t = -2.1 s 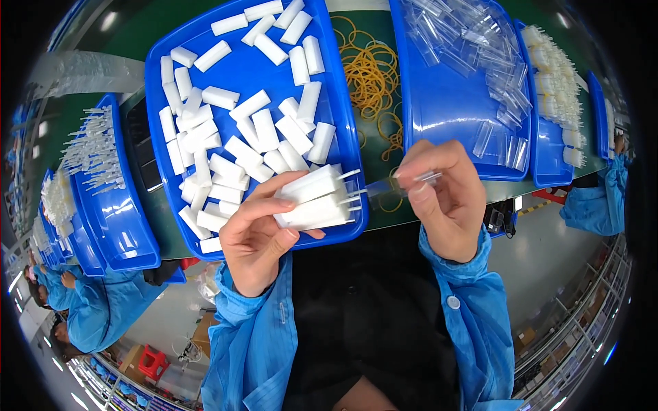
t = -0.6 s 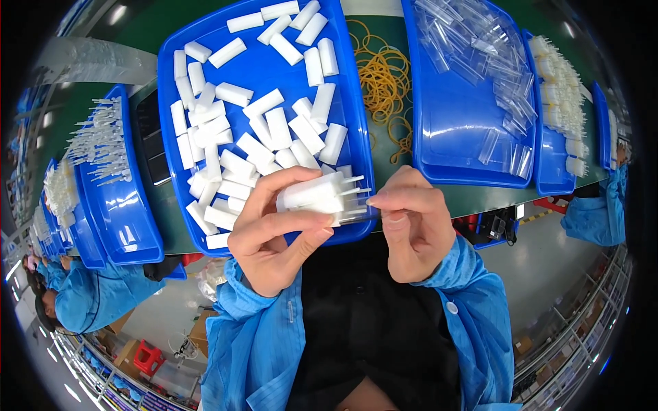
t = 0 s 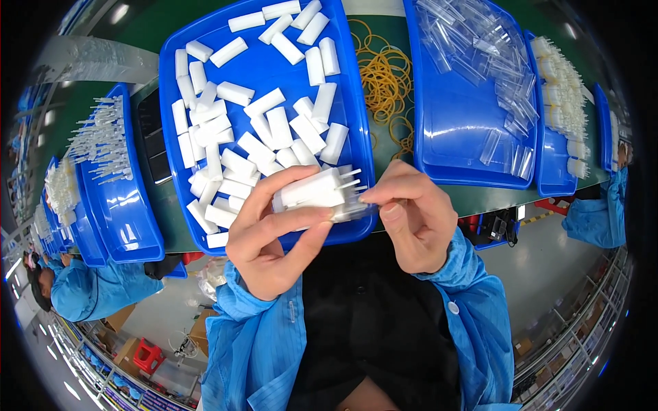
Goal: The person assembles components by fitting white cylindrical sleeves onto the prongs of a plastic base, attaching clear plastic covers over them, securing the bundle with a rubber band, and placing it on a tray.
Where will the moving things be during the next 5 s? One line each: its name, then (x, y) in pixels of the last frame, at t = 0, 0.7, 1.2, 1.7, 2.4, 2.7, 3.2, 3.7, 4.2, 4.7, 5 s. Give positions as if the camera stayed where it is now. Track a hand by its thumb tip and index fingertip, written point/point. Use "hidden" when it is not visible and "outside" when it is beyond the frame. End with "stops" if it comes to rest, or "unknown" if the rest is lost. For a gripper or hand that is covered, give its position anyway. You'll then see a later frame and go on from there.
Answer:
pronged base with white sleeves: (317, 194) (323, 202) (335, 216) (338, 219) (329, 216) (331, 222) (333, 217) (329, 205) (332, 201) (329, 193) (330, 194)
clear plastic cover: (350, 208) (369, 195) (351, 230) (354, 233) (336, 235) (338, 241) (346, 235) (341, 221) hidden hidden hidden
clear plastic cover: hidden hidden hidden hidden hidden hidden (423, 177) (411, 183) (408, 185) (398, 178) (392, 182)
left hand: (326, 229)/(322, 212) (314, 249)/(295, 183) (326, 255)/(316, 189) (328, 254)/(321, 191) (309, 249)/(308, 190) (305, 247)/(306, 191) (313, 251)/(307, 199) (312, 242)/(303, 194) (317, 241)/(307, 195) (321, 239)/(301, 198) (324, 239)/(303, 204)
right hand: (379, 207)/(372, 192) (397, 197)/(388, 174) (380, 241)/(384, 212) (378, 243)/(377, 211) (477, 122)/(492, 124) (485, 138)/(503, 150) (426, 186)/(418, 155) (435, 169)/(405, 165) (428, 168)/(415, 158) (412, 179)/(407, 159) (402, 184)/(401, 167)

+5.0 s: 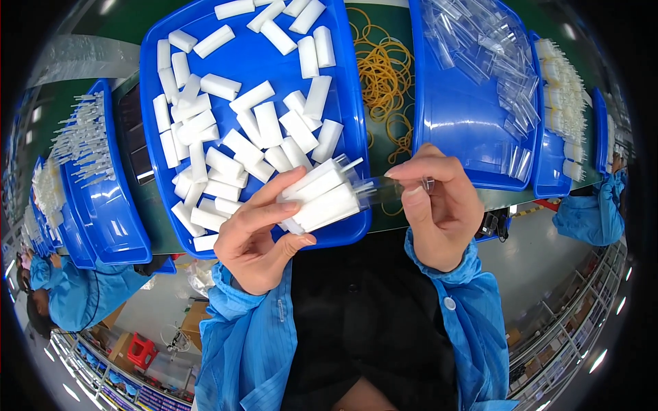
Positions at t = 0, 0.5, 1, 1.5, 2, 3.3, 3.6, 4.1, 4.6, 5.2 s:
pronged base with white sleeves: (321, 197) (313, 197) (305, 202) (321, 201) (320, 207) (312, 200) (317, 200) (313, 202) (332, 210) (313, 200)
clear plastic cover: (389, 188) (361, 205) (348, 217) (355, 195) (339, 201) hidden hidden hidden hidden hidden
clear plastic cover: hidden hidden hidden hidden hidden (516, 135) (512, 134) (503, 138) (489, 144) (414, 181)
left hand: (315, 245)/(293, 210) (329, 233)/(319, 208) (327, 231)/(318, 221) (309, 235)/(299, 187) (308, 248)/(295, 186) (281, 235)/(272, 171) (285, 236)/(276, 171) (292, 238)/(291, 176) (297, 223)/(305, 176) (296, 234)/(285, 182)
right hand: (399, 190)/(399, 172) (373, 217)/(385, 196) (374, 216)/(370, 199) (383, 201)/(382, 183) (396, 198)/(386, 179) (518, 136)/(531, 132) (502, 130)/(517, 121) (497, 110)/(501, 104) (474, 136)/(474, 121) (439, 181)/(423, 165)

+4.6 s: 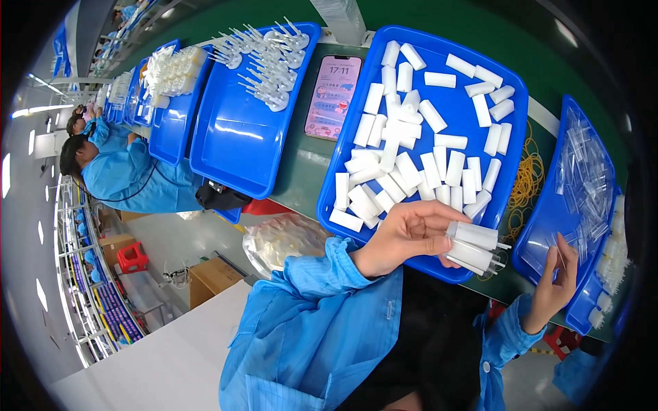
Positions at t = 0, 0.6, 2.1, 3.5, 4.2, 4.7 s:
pronged base with white sleeves: (473, 248) (467, 235) (467, 227) (470, 235) (469, 250) (479, 262)
clear plastic cover: (560, 259) (520, 256) (487, 251) (491, 249) (470, 263) hidden
left hand: (449, 244)/(465, 217) (443, 251)/(457, 212) (459, 256)/(465, 230) (448, 252)/(459, 208) (442, 270)/(457, 221) (449, 265)/(460, 223)
right hand: (554, 249)/(559, 239) (533, 263)/(530, 248) (491, 264)/(507, 252) (509, 258)/(515, 243) (478, 276)/(494, 266) (465, 294)/(506, 242)

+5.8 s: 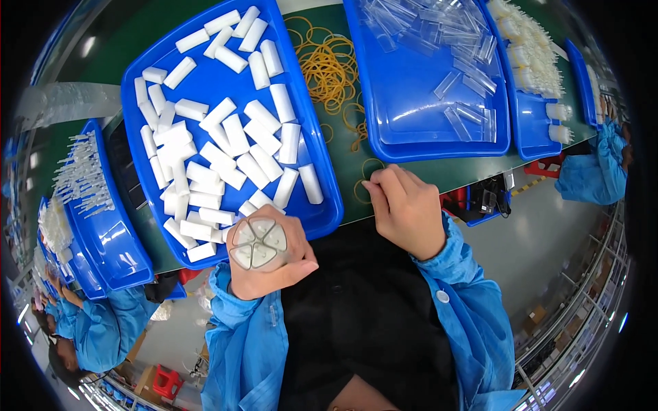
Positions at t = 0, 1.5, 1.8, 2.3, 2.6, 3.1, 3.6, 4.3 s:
pronged base with white sleeves: (258, 245) (252, 232) (260, 226) (300, 240) (316, 253) (162, 265) (206, 268) (267, 238)
yellow rubber band: (365, 191) (332, 191) (333, 185) (342, 205) (304, 249) (292, 237) (295, 221) (314, 218)
left hand: (316, 267)/(293, 243) (329, 228)/(311, 215) (331, 224)/(310, 211) (336, 240)/(322, 225) (343, 244)/(339, 221) (279, 228)/(264, 206) (309, 214)/(284, 189) (345, 224)/(318, 192)
right hand: (372, 187)/(380, 182) (344, 190)/(341, 165) (350, 184)/(345, 166) (345, 249)/(329, 174) (341, 260)/(306, 224) (343, 271)/(375, 250) (313, 212)/(271, 207) (311, 257)/(296, 178)

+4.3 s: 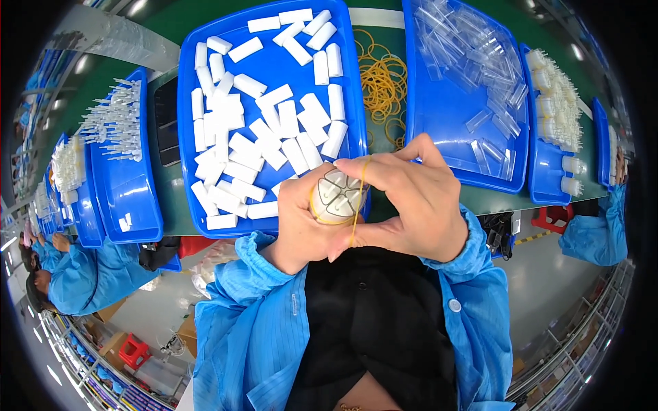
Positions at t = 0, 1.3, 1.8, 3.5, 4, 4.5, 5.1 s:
pronged base with white sleeves: (337, 196) (327, 212) (388, 235) (580, 162) (580, 162) hidden hidden
yellow rubber band: (355, 206) (298, 216) (341, 222) hidden hidden hidden hidden
left hand: (375, 220)/(354, 189) (356, 233)/(341, 212) (378, 239)/(364, 200) (301, 160)/(302, 172) (299, 182)/(299, 189) (139, 246)/(155, 246) (138, 172)/(122, 159)
right hand: (340, 242)/(351, 165) (380, 258)/(371, 170) (358, 232)/(377, 203) (594, 343)/(584, 340) (533, 406)/(531, 401) (445, 219)/(449, 214) (314, 197)/(298, 183)

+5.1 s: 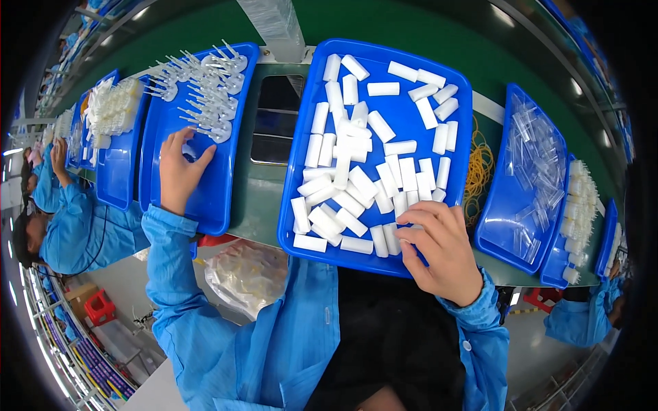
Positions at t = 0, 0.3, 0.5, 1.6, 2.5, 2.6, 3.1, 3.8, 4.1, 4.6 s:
white pronged plastic base: hidden (198, 122) (192, 125) (212, 212) (378, 238) (378, 238) (380, 232) (370, 223) (384, 228) (383, 231)
white cylindrical sleeve: hidden hidden hidden (391, 231) (439, 242) (439, 242) (419, 247) (372, 234) (386, 244) (389, 243)
left hand: (207, 150)/(193, 128) (209, 136)/(201, 113) (206, 134)/(196, 114) (200, 243)/(193, 186) (367, 267)/(354, 219) (367, 269)/(356, 221) (378, 264)/(364, 220) (349, 242)/(343, 199) (364, 244)/(363, 204) (364, 244)/(359, 205)
right hand: (412, 247)/(408, 234) (392, 250)/(395, 228) (385, 245)/(396, 219) (398, 243)/(406, 230) (461, 231)/(454, 221) (460, 230)/(450, 221) (437, 249)/(440, 237) (441, 251)/(442, 234) (418, 251)/(421, 236) (420, 243)/(422, 231)

